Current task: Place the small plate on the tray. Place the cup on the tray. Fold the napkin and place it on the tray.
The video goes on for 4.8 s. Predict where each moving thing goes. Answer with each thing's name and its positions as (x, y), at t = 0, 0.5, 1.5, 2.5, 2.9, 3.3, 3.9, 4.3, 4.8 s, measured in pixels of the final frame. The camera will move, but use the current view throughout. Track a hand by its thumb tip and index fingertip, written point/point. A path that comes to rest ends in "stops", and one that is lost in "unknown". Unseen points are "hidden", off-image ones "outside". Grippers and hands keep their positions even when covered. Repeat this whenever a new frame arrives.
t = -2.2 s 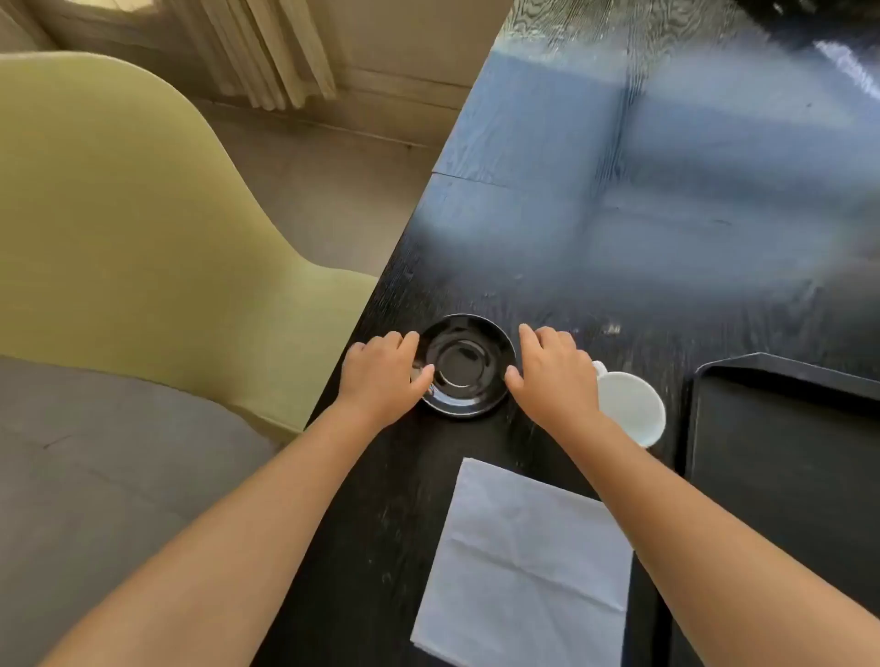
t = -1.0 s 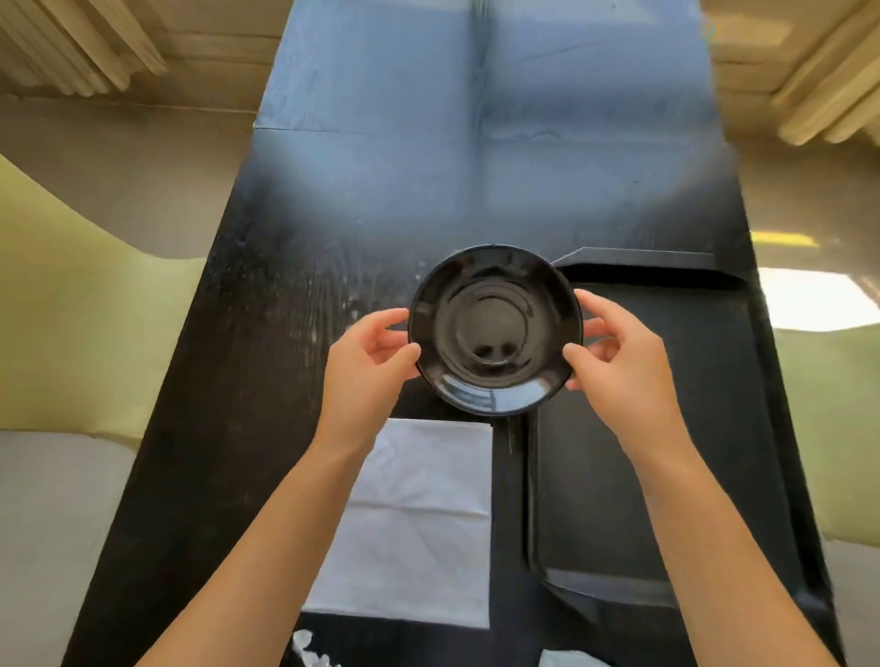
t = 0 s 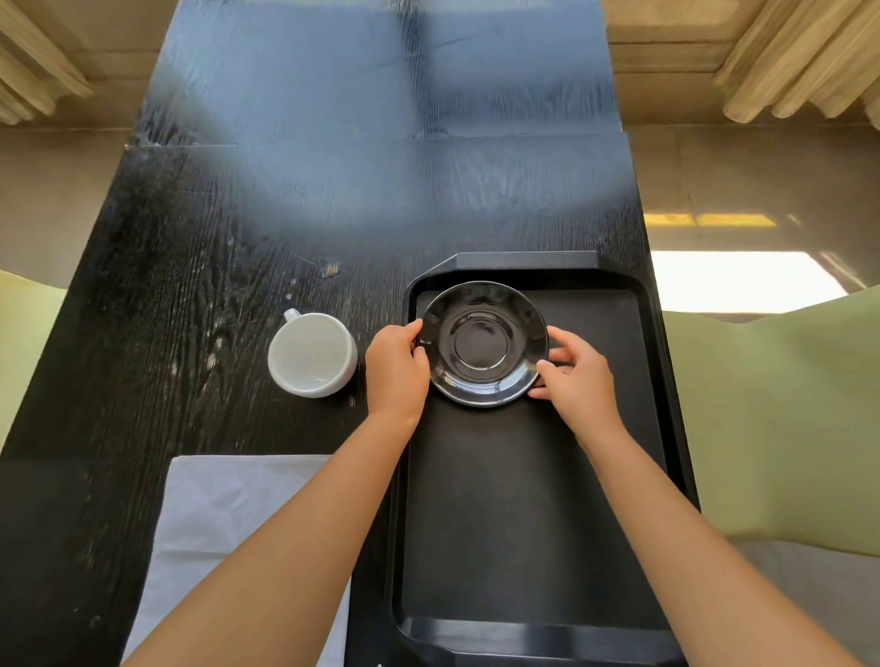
white cup: (312, 355) (312, 355) (318, 375) (453, 569) stops
white cloth napkin: (241, 550) (241, 550) (241, 550) (241, 550) (241, 550) (241, 550) (241, 550) (243, 566) (196, 651)
left hand: (412, 344)/(413, 312) (421, 335)/(416, 314) (305, 430)/(294, 409) (416, 639)/(419, 592) (406, 653)/(423, 586) outside/(254, 598) outside/(198, 617) outside/(155, 656) outside
right hand: (541, 363)/(544, 326) (548, 348)/(553, 324) (352, 408)/(363, 389) (494, 617)/(497, 581) (494, 644)/(494, 584) outside/(366, 626) outside/(336, 659) outside outside

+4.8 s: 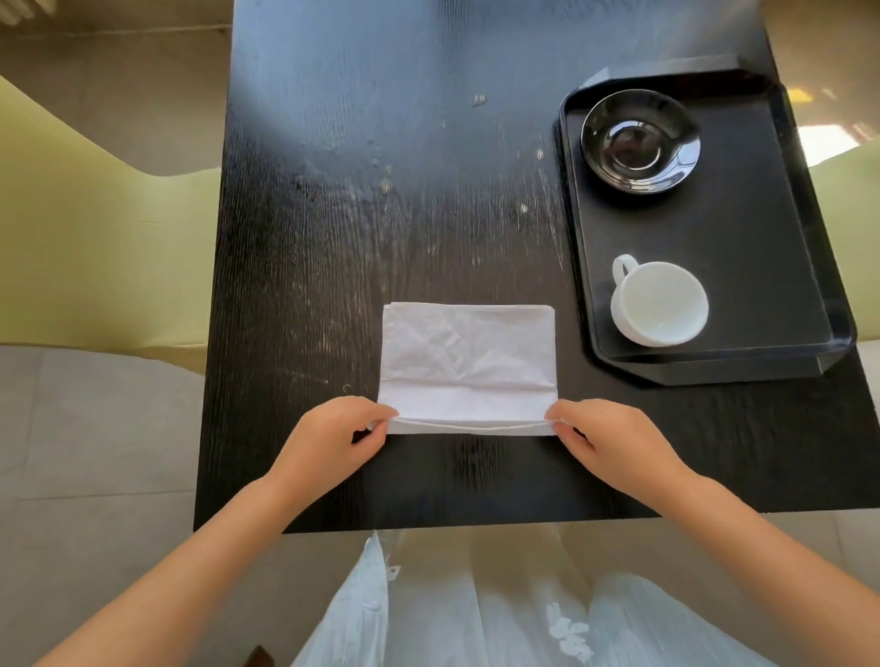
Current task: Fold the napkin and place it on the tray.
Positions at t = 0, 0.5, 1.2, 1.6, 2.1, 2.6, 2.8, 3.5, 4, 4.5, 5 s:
white cloth napkin: (469, 371) (468, 344) (470, 343) (470, 344) (469, 342) (468, 354) (465, 353) (611, 268) (803, 217) (775, 217) (763, 220)
left hand: (381, 426)/(393, 413) (391, 305)/(393, 299) (468, 350)/(466, 310) (430, 347)/(415, 305) (405, 333)/(371, 298) (395, 351)/(395, 351) (390, 351)/(395, 346) (488, 217)/(496, 219) (758, 131)/(762, 140) (761, 151)/(760, 141) (741, 219)/(785, 170)
right hand: (561, 424)/(560, 426) (563, 320)/(564, 324) (481, 349)/(489, 306) (505, 339)/(524, 293) (525, 354)/(553, 312) (547, 357)/(548, 356) (544, 355)/(544, 359) (744, 292)/(733, 267) outside (792, 273)/(799, 263) (761, 297)/(787, 262)

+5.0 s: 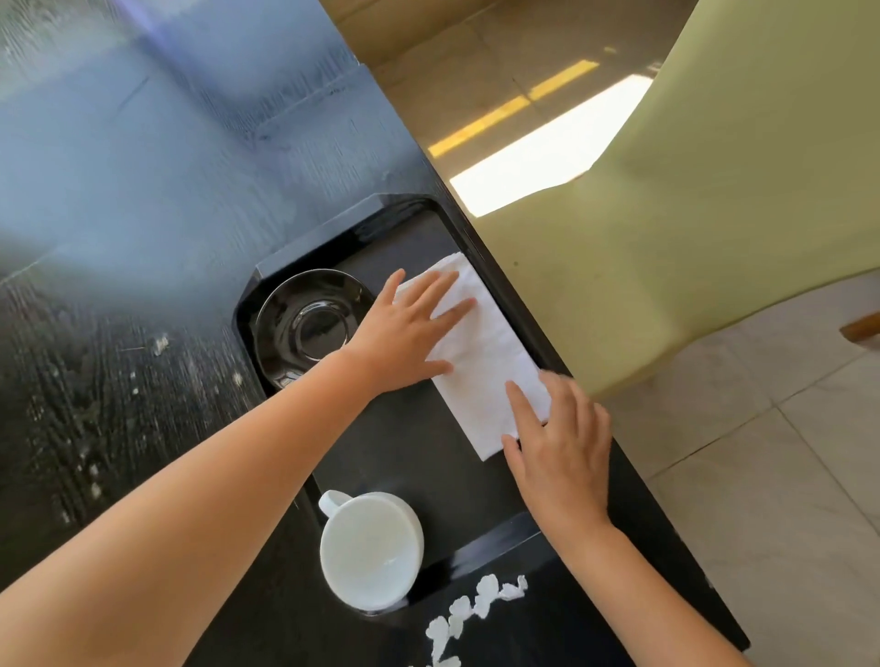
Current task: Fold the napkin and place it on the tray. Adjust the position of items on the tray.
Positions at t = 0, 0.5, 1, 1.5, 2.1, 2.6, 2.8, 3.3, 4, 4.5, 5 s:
small black saucer: (319, 330) (319, 330) (319, 330) (327, 342) stops
white cup: (371, 550) (371, 550) (371, 550) (371, 550) (371, 550) (373, 549) (371, 519) (374, 479) stops
white cloth napkin: (477, 355) (473, 355) (464, 355) (464, 355) (464, 355) (464, 355) (464, 355) (464, 355) (464, 355) (466, 352) (459, 355)
left hand: (456, 363)/(473, 292) (468, 392)/(484, 305) (326, 393)/(315, 341) (330, 425)/(332, 374) (322, 475)/(297, 413) (361, 601)/(363, 596) (353, 575)/(345, 559) (382, 545)/(357, 512) (378, 441)/(357, 380) (455, 385)/(464, 315) (450, 387)/(461, 315)
right hand: (512, 441)/(520, 392) (498, 433)/(502, 379) (422, 377)/(398, 331) (399, 388)/(380, 365) (392, 441)/(351, 416) (407, 541)/(414, 519) (408, 526)/(414, 502) (418, 501)/(415, 470) (490, 434)/(468, 379) (506, 446)/(495, 385) (499, 450)/(489, 391)

